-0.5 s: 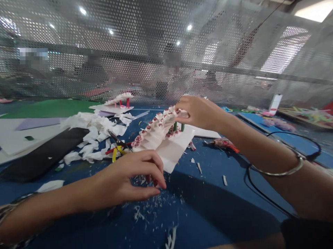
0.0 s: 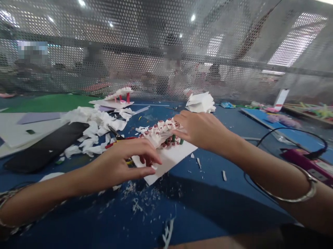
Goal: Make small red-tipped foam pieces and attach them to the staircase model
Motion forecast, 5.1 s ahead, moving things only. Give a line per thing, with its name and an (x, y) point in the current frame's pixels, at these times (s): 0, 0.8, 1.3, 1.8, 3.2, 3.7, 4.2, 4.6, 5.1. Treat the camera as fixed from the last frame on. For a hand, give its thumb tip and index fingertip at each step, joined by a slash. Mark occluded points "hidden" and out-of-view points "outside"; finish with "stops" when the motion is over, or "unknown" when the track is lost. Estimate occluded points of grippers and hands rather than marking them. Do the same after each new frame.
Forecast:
pink hot glue gun: (228, 140) (230, 141) (220, 127) (202, 128) (216, 120) (232, 138) stops
small red-tipped white piece: hidden hidden hidden hidden (165, 158) (173, 162) (178, 170) (180, 177) (195, 132)
left hand: (155, 169)/(159, 167) (168, 158)/(172, 161) (166, 161)/(171, 164) (166, 162)/(171, 165) (167, 161)/(174, 150) (173, 165)/(176, 144) (177, 171)/(181, 146) (179, 175)/(184, 151) (163, 184)/(169, 162)
right hand: (174, 130)/(176, 125) (234, 147)/(239, 150) (223, 132)/(226, 133) (200, 136)/(200, 133) (219, 128)/(221, 125) (204, 152)/(194, 147) (181, 175)/(170, 173) (181, 180)/(172, 178) (197, 133)/(193, 134)

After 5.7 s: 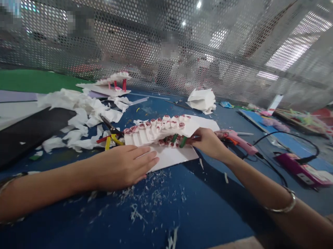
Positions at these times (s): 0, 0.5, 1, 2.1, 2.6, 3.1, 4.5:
right hand: (188, 141)/(181, 140) (185, 148)/(181, 148) (186, 146)/(178, 142) (189, 148)/(182, 149) (188, 149)/(180, 149) (190, 148)/(181, 152) (191, 148)/(179, 154)

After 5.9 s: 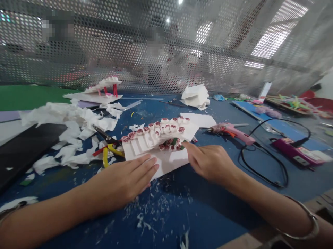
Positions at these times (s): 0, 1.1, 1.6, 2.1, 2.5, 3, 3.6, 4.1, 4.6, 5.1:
white staircase model with green pillars: (160, 143) (169, 127) (158, 118) (183, 108) (174, 101) (158, 87) (158, 93) (164, 97) (163, 113) (147, 87)
left hand: (152, 179)/(158, 168) (110, 129)/(129, 120) (108, 112)/(131, 105) (129, 108)/(149, 104) (127, 106)/(140, 104) (115, 102)/(124, 100) (114, 98)/(125, 96) (118, 106)/(128, 99) (130, 111)/(131, 82) (122, 96)/(112, 75)
right hand: (192, 152)/(183, 148) (198, 135)/(191, 117) (192, 136)/(183, 120) (193, 121)/(177, 114) (188, 115)/(171, 106) (188, 99)/(175, 85) (177, 118)/(163, 99) (179, 111)/(165, 102) (180, 115)/(164, 112) (194, 97)/(186, 81)

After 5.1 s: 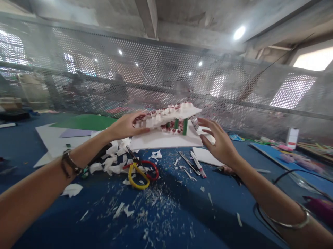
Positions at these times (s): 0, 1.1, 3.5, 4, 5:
white staircase model with green pillars: (168, 127) hidden hidden (176, 131) (176, 131)
white tissue strip: hidden hidden hidden (142, 136) (166, 148)
left hand: (151, 130)/(147, 116) (148, 134)/(147, 123) (133, 135)/(124, 138) (139, 137)/(136, 142) (165, 152)/(170, 141)

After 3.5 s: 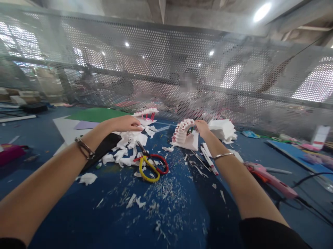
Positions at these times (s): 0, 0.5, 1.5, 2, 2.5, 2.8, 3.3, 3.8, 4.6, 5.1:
white tissue strip: hidden (151, 130) (176, 143) (180, 140) (178, 141) (181, 135) (184, 129) (180, 132) (183, 132) (183, 127)
left hand: (142, 129)/(133, 131) (149, 131)/(145, 136) (176, 147)/(180, 136) (176, 139)/(177, 136) (182, 142)/(182, 136) (179, 143)/(180, 130) (169, 137)/(176, 128) (172, 126)/(174, 124) (177, 134)/(179, 123) (166, 126)/(170, 112)

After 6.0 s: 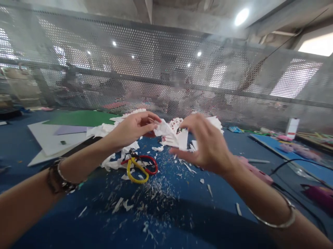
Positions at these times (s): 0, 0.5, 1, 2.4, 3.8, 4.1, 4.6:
white tissue strip: (165, 131) (173, 154) (162, 193) (202, 188) (179, 177) (178, 177) (175, 175)
left hand: (159, 126)/(161, 123) (173, 150)/(177, 145) (162, 228)/(151, 241) (160, 184)/(163, 190) (160, 197)/(157, 203) (153, 204)/(156, 204) (163, 194)/(162, 198)
right hand: (176, 141)/(178, 129) (185, 153)/(179, 152) (174, 239)/(167, 235) (200, 174)/(208, 178) (167, 199)/(169, 202) (167, 205)/(166, 204) (170, 196)/(169, 195)

